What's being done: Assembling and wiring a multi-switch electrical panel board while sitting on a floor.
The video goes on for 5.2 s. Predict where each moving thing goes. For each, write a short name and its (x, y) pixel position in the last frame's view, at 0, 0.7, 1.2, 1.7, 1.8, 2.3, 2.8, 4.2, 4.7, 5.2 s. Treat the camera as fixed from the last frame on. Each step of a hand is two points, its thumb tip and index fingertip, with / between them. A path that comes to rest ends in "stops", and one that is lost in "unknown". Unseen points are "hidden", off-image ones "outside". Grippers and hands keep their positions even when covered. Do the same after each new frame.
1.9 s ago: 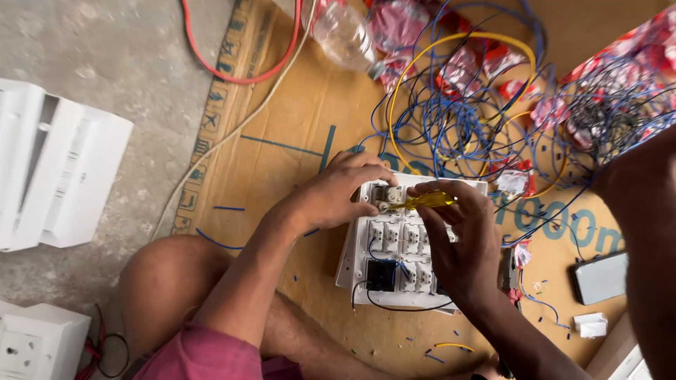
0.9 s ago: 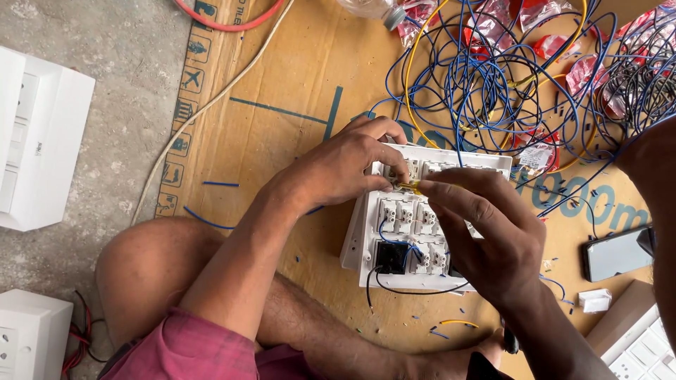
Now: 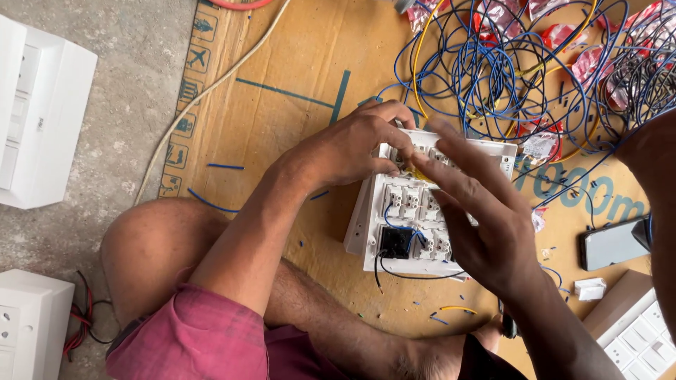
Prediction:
yellow screwdriver: (418, 173) (430, 178) (429, 175) (487, 189) (512, 195) hidden hidden hidden hidden hidden
white multi-switch panel board: (435, 204) (436, 202) (437, 205) (442, 209) (440, 210) (453, 224) stops
long blue wire: hidden hidden hidden hidden hidden hidden hidden (575, 293) (540, 274) (549, 288)
left hand: (396, 180)/(408, 166) (397, 179)/(408, 167) (397, 179)/(408, 169) (398, 183)/(413, 170) (395, 185)/(414, 167) (356, 297)/(365, 258) (366, 324)/(372, 313) (382, 334)/(387, 328) (353, 313)/(352, 310) (386, 340)/(367, 302)
right hand: (434, 184)/(435, 152) (430, 206)/(435, 178) (442, 189)/(439, 167) (516, 190)/(511, 174) (550, 182)/(537, 166) (480, 152)/(491, 129) (494, 165)/(509, 131) (399, 337)/(389, 316) (394, 319)/(386, 307) (409, 318)/(394, 305)

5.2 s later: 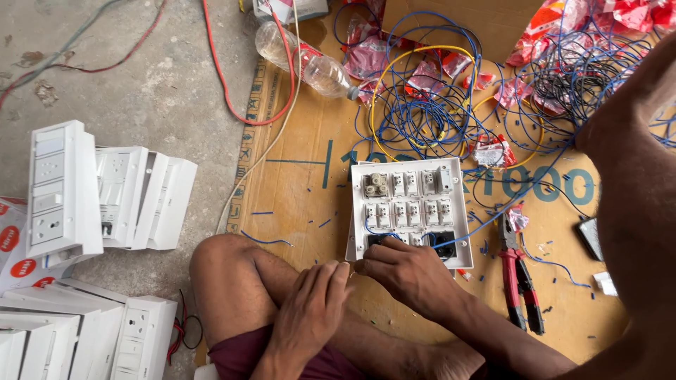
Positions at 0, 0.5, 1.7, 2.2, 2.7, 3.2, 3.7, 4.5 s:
long blue wire: (469, 234) (467, 230) (470, 235) (479, 233) (483, 244) (475, 239) (466, 242) (464, 242)
left hand: (354, 284)/(339, 261) (350, 275)/(347, 284) (353, 269)/(355, 281) (360, 249)/(357, 241) (369, 190)/(370, 184) (372, 197)/(373, 188) (370, 203)/(370, 191) (373, 211)/(371, 190)
right hand: (376, 276)/(364, 267) (378, 281)/(365, 270) (385, 273)/(377, 264) (386, 250)/(380, 241) (394, 214)/(398, 214) (388, 209)/(394, 209) (386, 209)/(391, 209) (383, 208)/(391, 207)

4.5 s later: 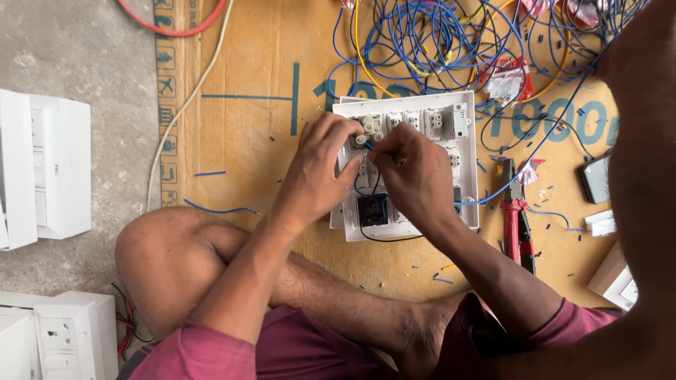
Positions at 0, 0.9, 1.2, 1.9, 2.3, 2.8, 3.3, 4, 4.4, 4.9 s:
yellow screwdriver: (400, 160) (437, 121) (395, 114) (383, 116) (382, 119) (361, 125) (342, 126) (356, 132) (361, 131) (368, 129)
long blue wire: (484, 201) (411, 186) (485, 191) (487, 190) (485, 190) (487, 187) (485, 189) (480, 192) stops
short black wire: (375, 240) (367, 238) (366, 234) (367, 235) (366, 234) (367, 233) (368, 232) (365, 234) (365, 233) (366, 228)
left hand: (361, 159)/(360, 131) (355, 157)/(372, 148) (361, 153)/(375, 136) (362, 155)/(374, 139) (362, 152)/(373, 137) (361, 153)/(367, 140) stops
right hand: (375, 154)/(385, 151) (417, 132)/(419, 94) (389, 117)/(400, 85) (369, 119)/(388, 92) (366, 123)/(385, 97) (365, 143)/(356, 100) (351, 135)/(338, 99) (356, 138)/(346, 108) (354, 135)/(359, 111) (353, 137)/(374, 113)

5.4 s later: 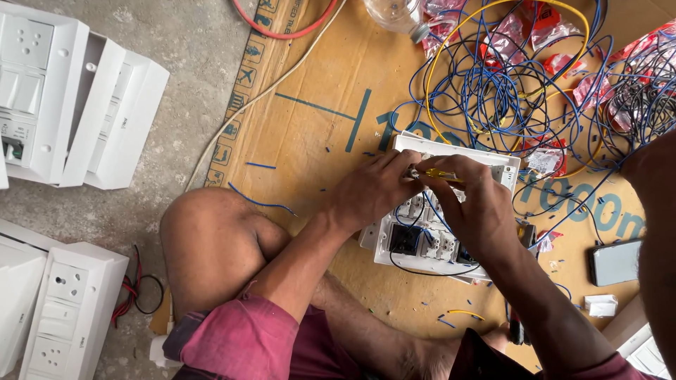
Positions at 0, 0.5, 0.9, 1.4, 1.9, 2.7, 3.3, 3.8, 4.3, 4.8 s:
yellow screwdriver: (437, 174) (448, 168) (442, 169) (429, 180) (468, 164) (469, 221) (510, 226) (532, 238) (531, 249) (536, 247)
white multi-switch panel board: (447, 207) (447, 205) (448, 206) (447, 204) (447, 208) (454, 211) (459, 213) (476, 220) stops
long blue wire: (533, 244) (450, 229) (455, 232) (445, 221) (533, 253) (579, 275) (503, 217) (540, 242) (530, 247) (528, 250)
short black wire: (392, 259) (392, 259) (392, 259) (391, 259) (388, 253) (398, 264) (388, 259) (398, 237) (457, 278) (455, 281)
left hand: (418, 189)/(421, 177) (420, 192)/(423, 183) (414, 189)/(423, 182) (417, 185)/(418, 178) (418, 181)/(417, 170) (397, 199)/(402, 179) (401, 192)/(402, 179) (491, 248)/(508, 228) (459, 218)/(462, 202) (472, 221)/(473, 209)
right hand: (427, 182)/(449, 162) (432, 176)/(459, 144) (433, 181)/(446, 154) (430, 187)/(445, 169) (447, 166)/(477, 152) (462, 228)/(469, 214) (500, 229)/(506, 216) (531, 243)/(534, 230) (526, 253)/(527, 239) (528, 252)/(530, 234)

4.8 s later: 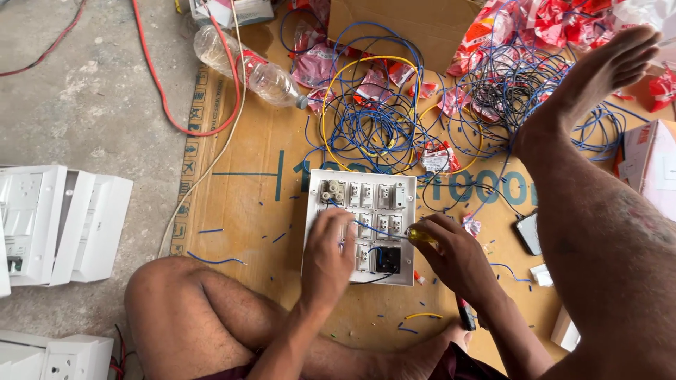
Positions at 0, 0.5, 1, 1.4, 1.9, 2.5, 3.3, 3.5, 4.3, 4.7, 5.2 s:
yellow screwdriver: (419, 235) (362, 187) (317, 185) (303, 188) (286, 192) (300, 189) (298, 193) (294, 189) (348, 181) (341, 216) (347, 216)
white multi-switch panel board: (359, 227) (355, 227) (351, 226) (347, 224) (350, 225) (351, 228) (351, 226) (350, 227) (345, 224) (347, 225) (345, 230)
long blue wire: (395, 236) (363, 216) (363, 216) (363, 216) (363, 216) (363, 216) (363, 216) (363, 216) (363, 216) (378, 230) (389, 235)
short black wire: (364, 282) (323, 282) (326, 283) (325, 281) (332, 283) stops
left hand: (355, 228)/(354, 219) (324, 210)/(315, 207) (321, 209)/(312, 203) (320, 209)/(308, 204) (319, 210)/(311, 207) (322, 209)/(313, 208) (321, 209)/(312, 209) (321, 209)/(312, 209) (318, 209)/(310, 209) (315, 210)/(313, 208) (320, 216)/(312, 215)
right hand: (415, 241)/(412, 227) (359, 192)/(363, 172) (320, 189)/(316, 172) (305, 199)/(294, 186) (299, 196)/(279, 179) (311, 195)/(290, 170) (311, 201)/(292, 179) (308, 193)/(286, 170) (342, 184)/(332, 173) (328, 217)/(325, 204) (338, 224)/(333, 208)

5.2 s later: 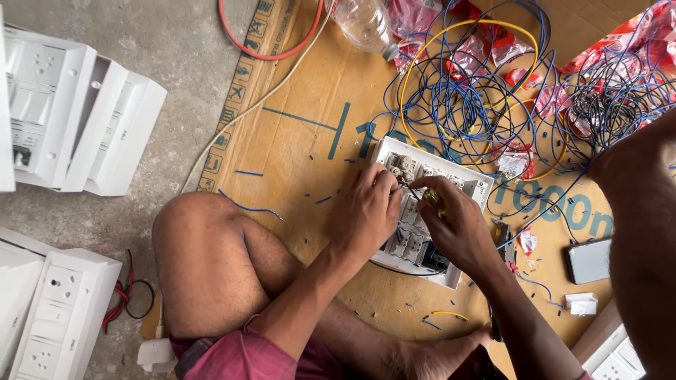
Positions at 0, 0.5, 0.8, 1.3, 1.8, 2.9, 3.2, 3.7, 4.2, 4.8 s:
yellow screwdriver: (433, 199) hidden hidden hidden hidden (452, 259) (451, 215) (460, 202) (454, 206) hidden
white multi-switch panel board: (425, 213) (406, 212) stops
long blue wire: (505, 243) (540, 274) (592, 282) (552, 285) (520, 288) hidden hidden hidden hidden (501, 338)
short black wire: (394, 269) (404, 282) (413, 282) hidden hidden (349, 244) (349, 244) (349, 244) (349, 244) hidden
left hand: (400, 190)/(390, 187) (408, 231)/(405, 229) (413, 258)/(406, 252) (410, 289)/(421, 278) (410, 296)/(399, 295) (364, 336)/(351, 324) outside (156, 369)/(149, 371) (149, 376)/(139, 378) (372, 359)/(376, 330)
right hand: (420, 206)/(416, 186) (427, 230)/(431, 224) (471, 226)/(470, 219) (438, 282)/(436, 269) (440, 262)/(426, 254) (416, 253)/(416, 246) (423, 215)/(421, 208) (438, 186)/(433, 180) (432, 232)/(425, 227) (417, 314)/(409, 304)

